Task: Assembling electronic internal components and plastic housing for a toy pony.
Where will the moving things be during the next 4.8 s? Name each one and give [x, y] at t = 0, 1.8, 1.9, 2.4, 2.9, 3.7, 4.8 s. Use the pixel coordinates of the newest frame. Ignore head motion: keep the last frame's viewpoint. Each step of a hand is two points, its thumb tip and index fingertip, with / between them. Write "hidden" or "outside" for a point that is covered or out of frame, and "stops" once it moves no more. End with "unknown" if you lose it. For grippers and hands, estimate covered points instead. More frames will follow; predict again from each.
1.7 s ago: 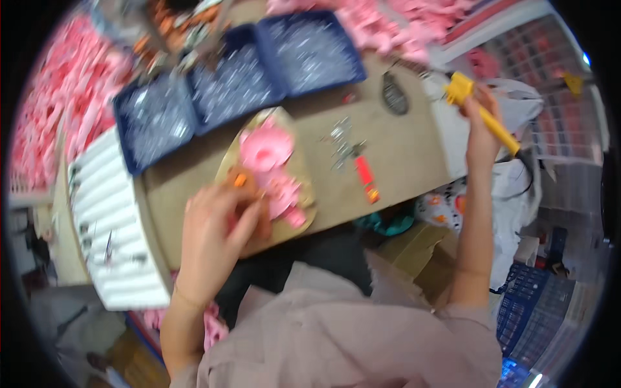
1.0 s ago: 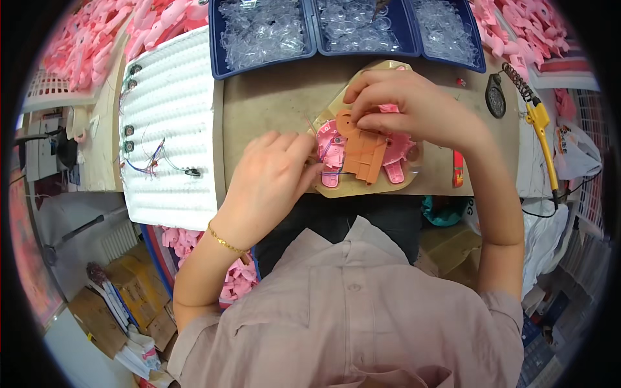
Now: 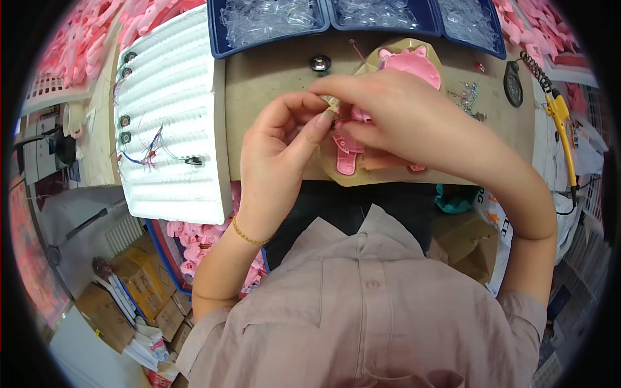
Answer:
orange gearbox module: [386, 159] [385, 146] [388, 144] [393, 135] [391, 135] [377, 170] [377, 170]
wire harness with small speaker: [335, 87] [318, 99] [317, 98] [343, 95] [372, 74] [345, 99] [353, 73]
left hand: [324, 118]/[322, 106] [318, 168]/[325, 132] [318, 170]/[327, 134] [321, 160]/[331, 130] [362, 86]/[350, 79] [447, 328]/[466, 337] [365, 96]/[361, 84]
right hand: [350, 125]/[326, 103] [341, 122]/[329, 101] [342, 131]/[331, 108] [396, 103]/[386, 75] [423, 129]/[425, 123] [408, 104]/[409, 107] [412, 106]/[410, 91]

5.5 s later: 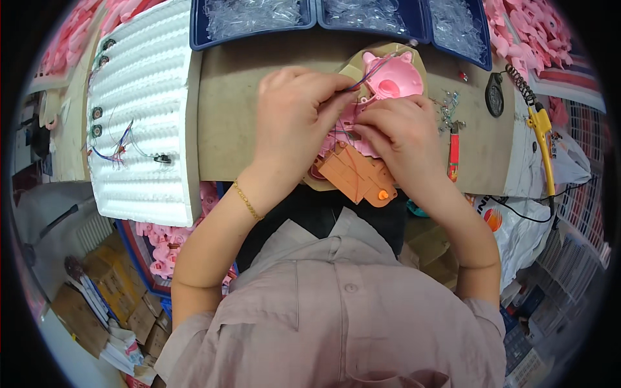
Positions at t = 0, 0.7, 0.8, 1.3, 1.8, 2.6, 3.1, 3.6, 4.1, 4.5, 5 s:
orange gearbox module: [357, 176] [357, 176] [357, 176] [357, 176] [359, 173] [357, 134] [357, 134] [376, 129] [374, 128] [369, 131] [369, 131]
wire harness with small speaker: [357, 88] [358, 86] [356, 87] [365, 87] [355, 78] [318, 87] [318, 87] [318, 87] [318, 87] [352, 75] [358, 90]
left hand: [351, 97]/[344, 86] [352, 96]/[349, 86] [351, 97]/[348, 86] [357, 97]/[354, 88] [343, 91]/[338, 84] [305, 171]/[320, 140] [310, 174]/[322, 141] [348, 154]/[361, 122] [339, 141]/[341, 116] [350, 98]/[333, 90] [355, 114]/[354, 101]
right hand: [362, 129]/[363, 121] [365, 132]/[364, 119] [365, 130]/[364, 120] [366, 126]/[364, 116] [370, 203]/[382, 157] [390, 158]/[365, 110] [389, 157]/[365, 109] [398, 152]/[403, 113] [399, 139]/[407, 115] [367, 60]/[363, 70] [370, 86]/[354, 65]

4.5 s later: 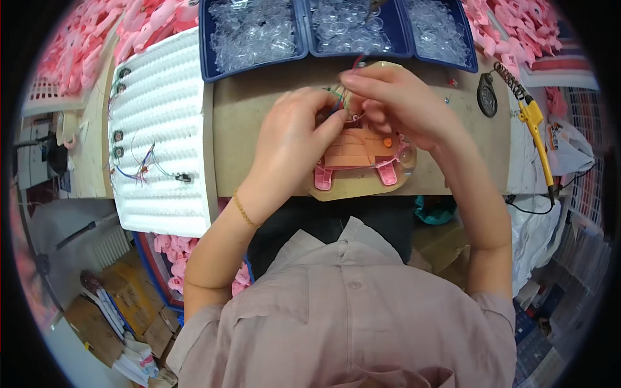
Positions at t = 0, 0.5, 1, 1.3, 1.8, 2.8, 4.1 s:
wire harness with small speaker: [342, 97] [348, 110] [335, 109] [345, 113] [351, 113] [375, 124] [359, 134]
left hand: [342, 117]/[328, 112] [348, 131]/[347, 120] [340, 121]/[337, 115] [345, 126]/[344, 120] [344, 127]/[341, 117] [384, 173]/[392, 157] [358, 180]/[370, 163]
right hand: [353, 82]/[352, 91] [360, 105]/[344, 88] [383, 114]/[380, 102] [383, 107]/[382, 100] [378, 104]/[381, 96] [425, 185]/[421, 175] [406, 143]/[406, 134]

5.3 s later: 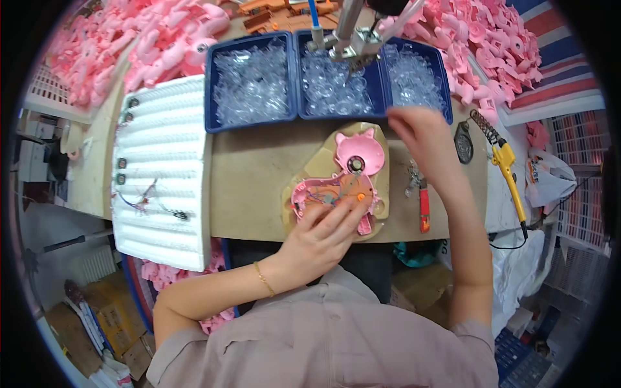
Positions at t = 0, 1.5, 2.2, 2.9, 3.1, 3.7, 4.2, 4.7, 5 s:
pink pony shell half with blue lever: hidden [160, 170] [271, 218] [279, 190] [298, 191] [318, 188] [323, 188] [313, 186] [318, 192]
left hand: [341, 240]/[349, 223] [97, 172]/[121, 136] [280, 283]/[267, 214] [276, 222]/[281, 192] [294, 211]/[297, 193] [314, 206]/[318, 187] [320, 203]/[327, 188] [317, 206]/[313, 186] [322, 219]/[309, 194]
right hand: [387, 130]/[385, 119] [383, 222]/[391, 202] [315, 243]/[313, 218] [384, 204]/[382, 199] [392, 216]/[392, 205] [386, 227]/[384, 215] [362, 205]/[361, 191] [356, 222]/[348, 211] [352, 221]/[348, 212]

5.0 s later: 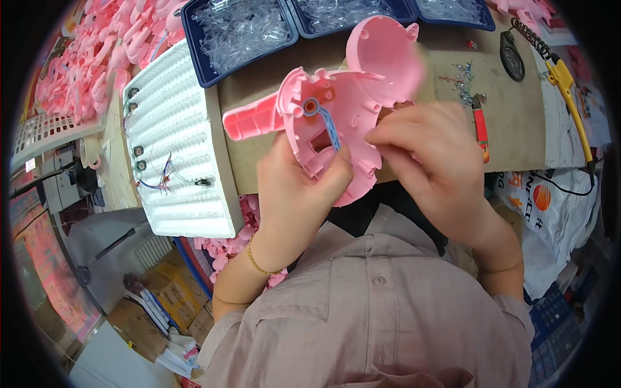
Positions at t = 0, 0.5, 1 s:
right hand: [385, 151]/[376, 139] [368, 142]/[369, 127] [369, 145]/[376, 137]

